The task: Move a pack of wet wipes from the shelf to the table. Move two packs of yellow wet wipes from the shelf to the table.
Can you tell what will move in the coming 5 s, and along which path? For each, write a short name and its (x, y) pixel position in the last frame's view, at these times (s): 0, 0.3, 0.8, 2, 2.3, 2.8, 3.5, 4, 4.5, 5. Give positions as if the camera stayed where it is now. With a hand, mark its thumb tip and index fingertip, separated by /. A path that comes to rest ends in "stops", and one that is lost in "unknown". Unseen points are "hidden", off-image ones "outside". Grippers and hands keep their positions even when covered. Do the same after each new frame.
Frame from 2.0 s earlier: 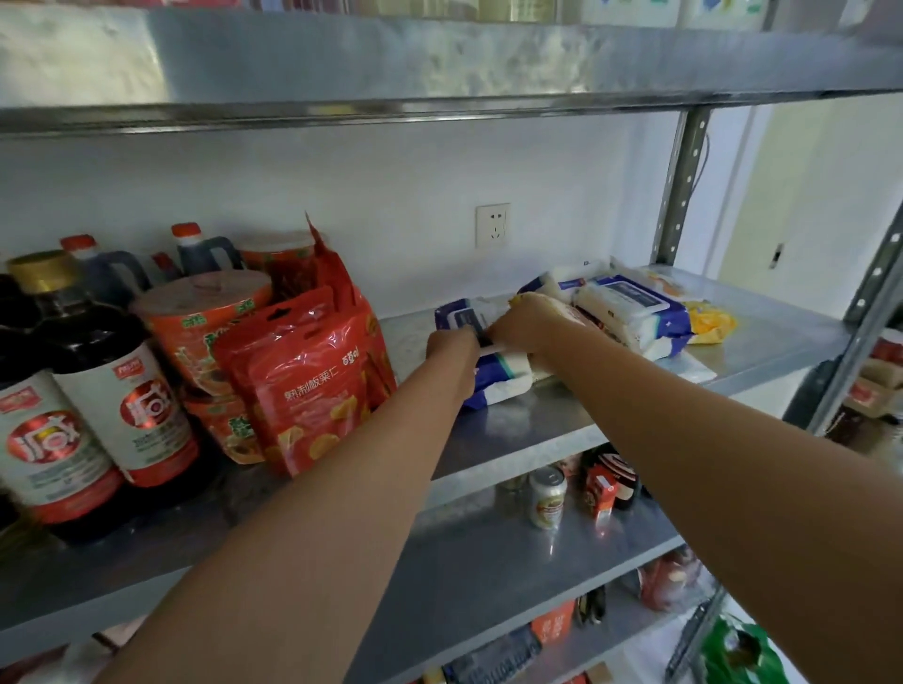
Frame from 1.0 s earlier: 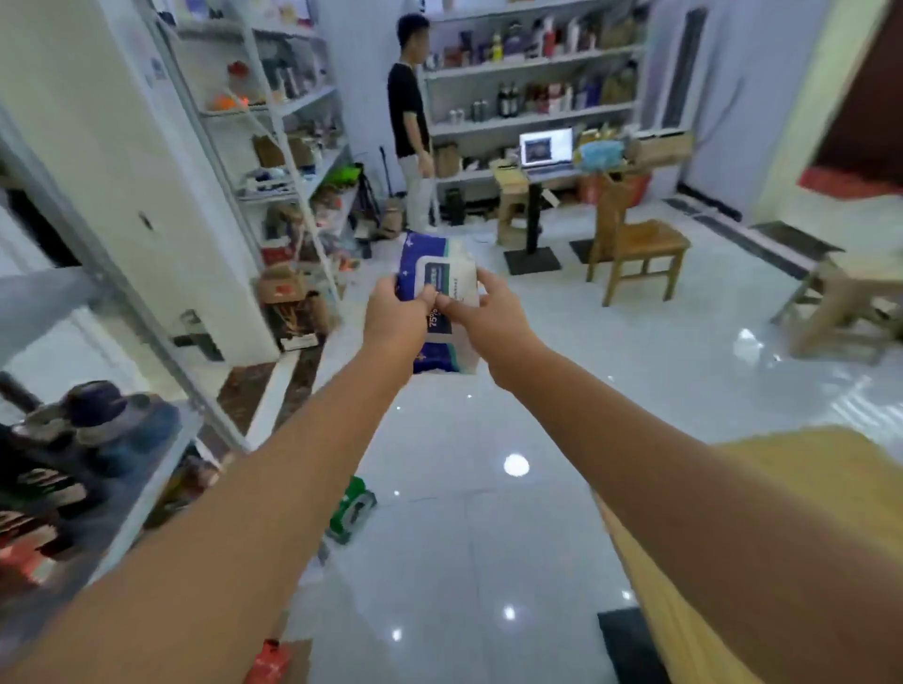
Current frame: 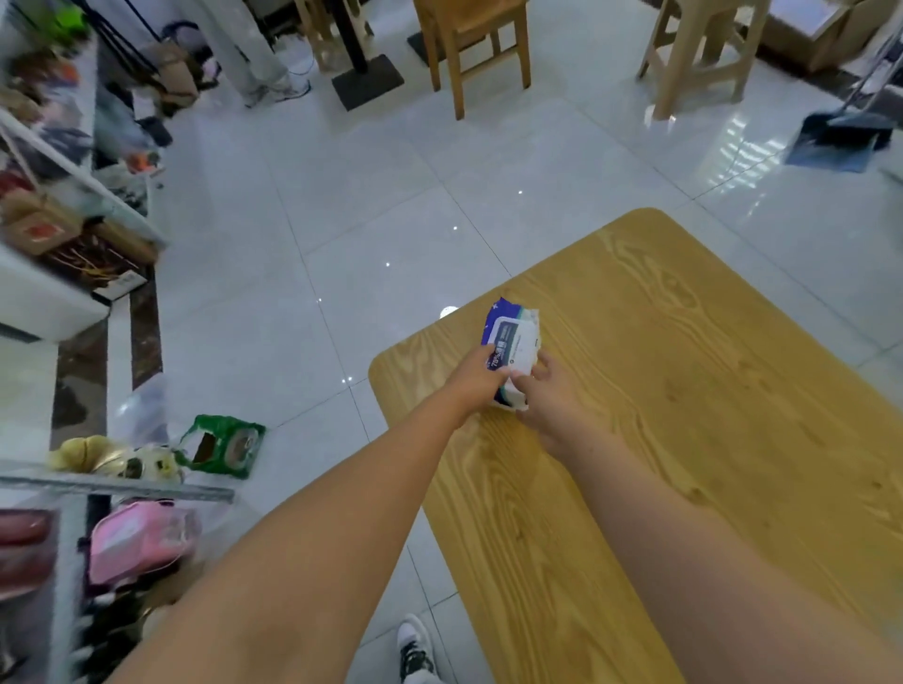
yellow wet wipes pack: hidden hidden hidden hidden hidden hidden hidden outside (392, 651) (640, 612)
left hand: (506, 370)/(503, 353) (418, 341)/(418, 318) outside unknown
right hand: (514, 377)/(534, 353) (449, 330)/(468, 302) outside unknown

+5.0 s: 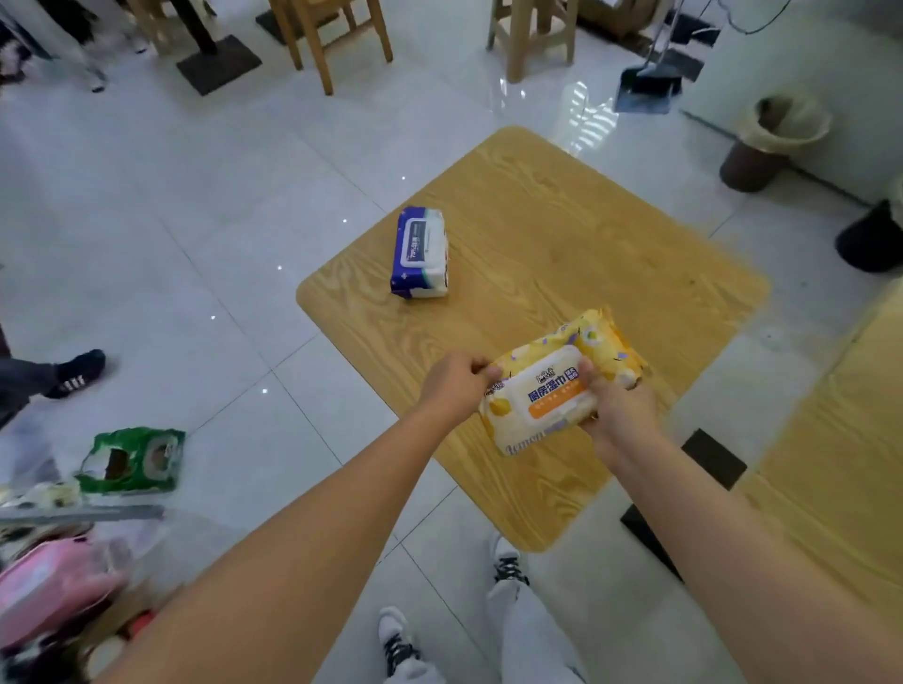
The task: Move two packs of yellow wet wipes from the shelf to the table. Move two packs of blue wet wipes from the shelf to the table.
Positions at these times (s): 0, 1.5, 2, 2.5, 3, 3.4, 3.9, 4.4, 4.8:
yellow wet wipes pack: (557, 382) hidden hidden hidden hidden hidden (526, 394) stops
blue and white wet wipes pack: hidden hidden hidden hidden hidden hidden (105, 494) (597, 380) (544, 300)

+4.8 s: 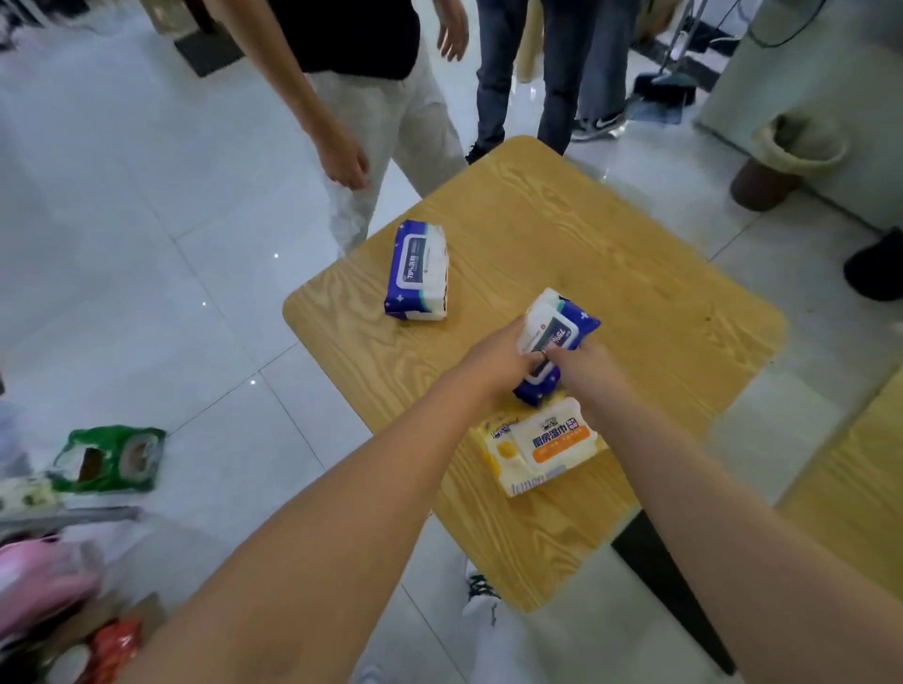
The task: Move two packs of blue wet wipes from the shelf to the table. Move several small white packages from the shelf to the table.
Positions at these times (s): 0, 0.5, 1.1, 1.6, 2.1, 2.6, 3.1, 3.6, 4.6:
left hand: (546, 354)/(538, 322) (359, 319)/(367, 297) unknown
right hand: (548, 351)/(541, 345) (365, 290)/(368, 281) unknown

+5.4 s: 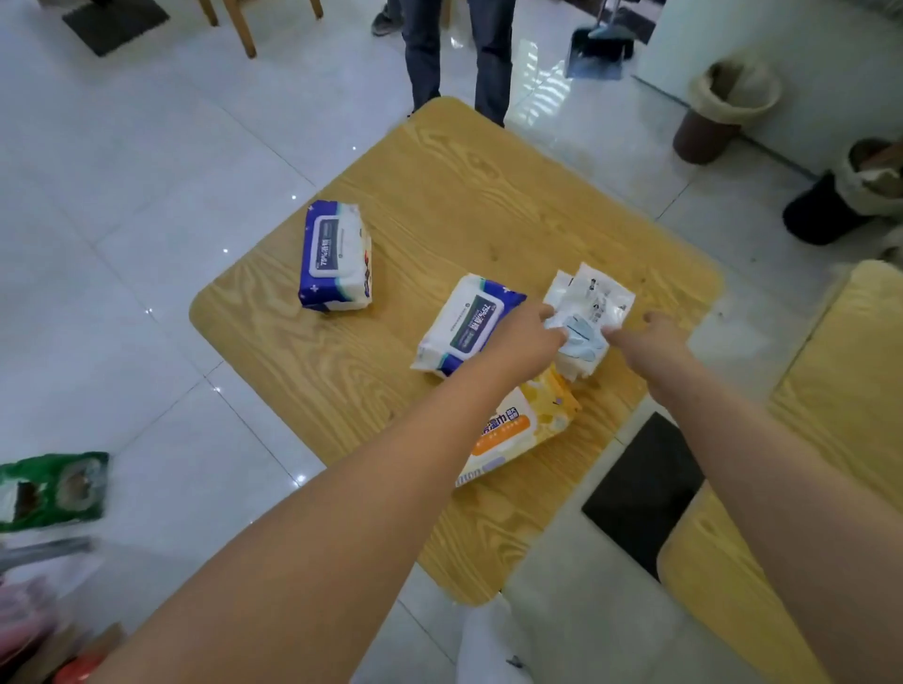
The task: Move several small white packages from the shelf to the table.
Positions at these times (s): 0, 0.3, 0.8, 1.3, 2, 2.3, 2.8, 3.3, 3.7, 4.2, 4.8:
bunch of small white packets: (586, 319) (570, 333) stops
bunch of small white packets: hidden hidden hidden hidden hidden hidden hidden hidden outside (333, 436) (363, 392)
left hand: (566, 324)/(549, 303) (496, 291)/(495, 270) outside unknown
right hand: (604, 323)/(640, 316) (543, 276)/(552, 255) outside unknown

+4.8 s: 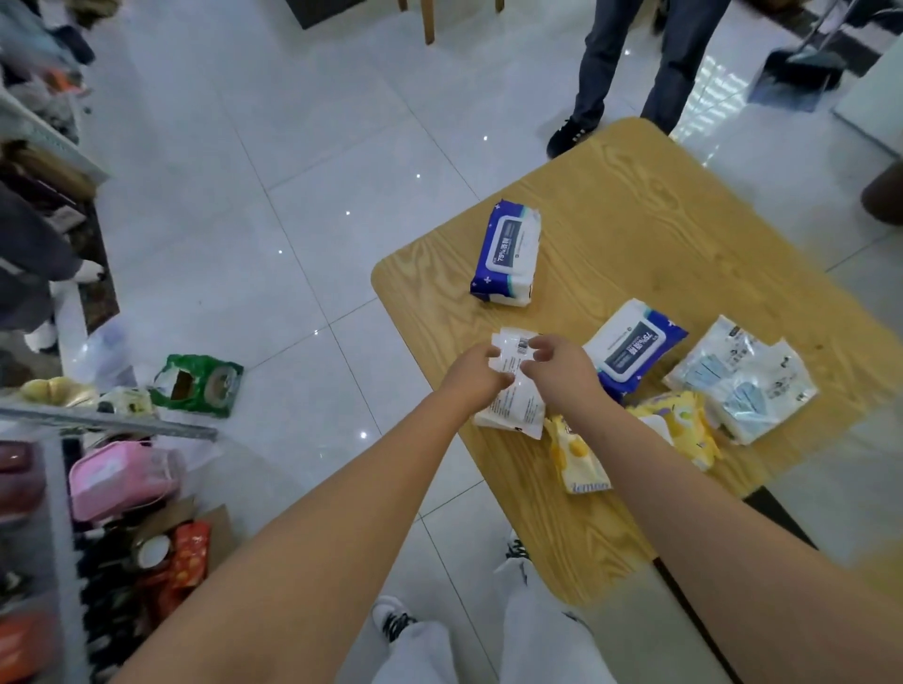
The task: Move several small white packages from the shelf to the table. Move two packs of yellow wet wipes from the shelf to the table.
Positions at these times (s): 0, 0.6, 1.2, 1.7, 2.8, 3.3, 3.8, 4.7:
bunch of small white packets: (515, 384) hidden hidden hidden hidden (498, 399) stops
yellow wet wipes pack: outside outside outside outside hidden outside (493, 377) (671, 258)
left hand: (512, 375)/(497, 350) outside unknown
right hand: (526, 360)/(530, 338) outside unknown

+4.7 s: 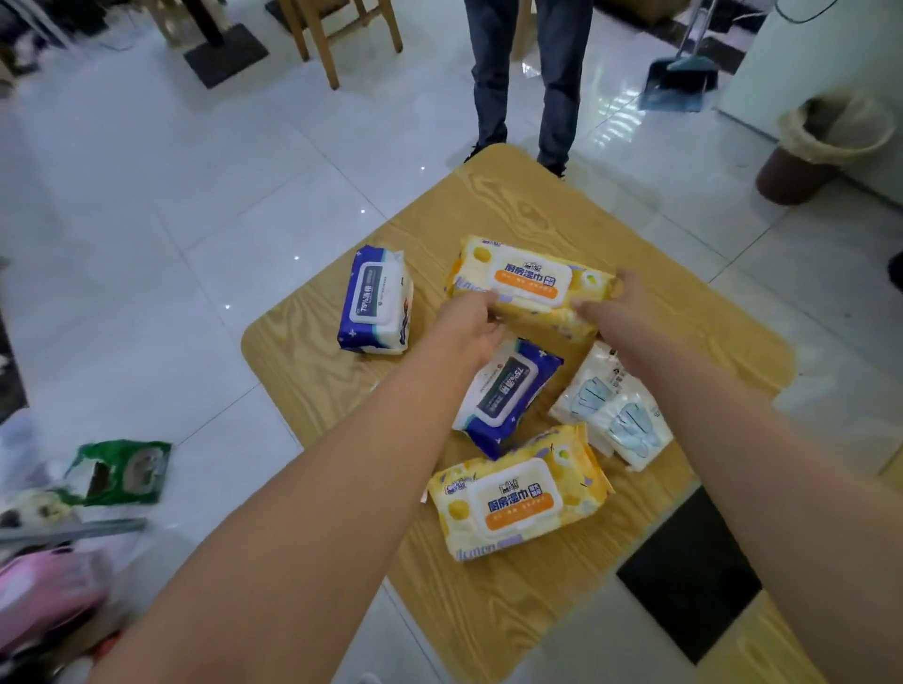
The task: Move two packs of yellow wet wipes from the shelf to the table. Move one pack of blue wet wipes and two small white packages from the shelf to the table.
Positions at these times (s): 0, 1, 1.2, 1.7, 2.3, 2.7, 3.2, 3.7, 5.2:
yellow wet wipes pack: (532, 285) hidden hidden hidden hidden hidden hidden (502, 296) (502, 296)
blue and white wet wipes pack: hidden hidden hidden hidden hidden hidden hidden outside (310, 288)
small white mask packet: hidden hidden hidden hidden hidden hidden hidden outside (332, 326)

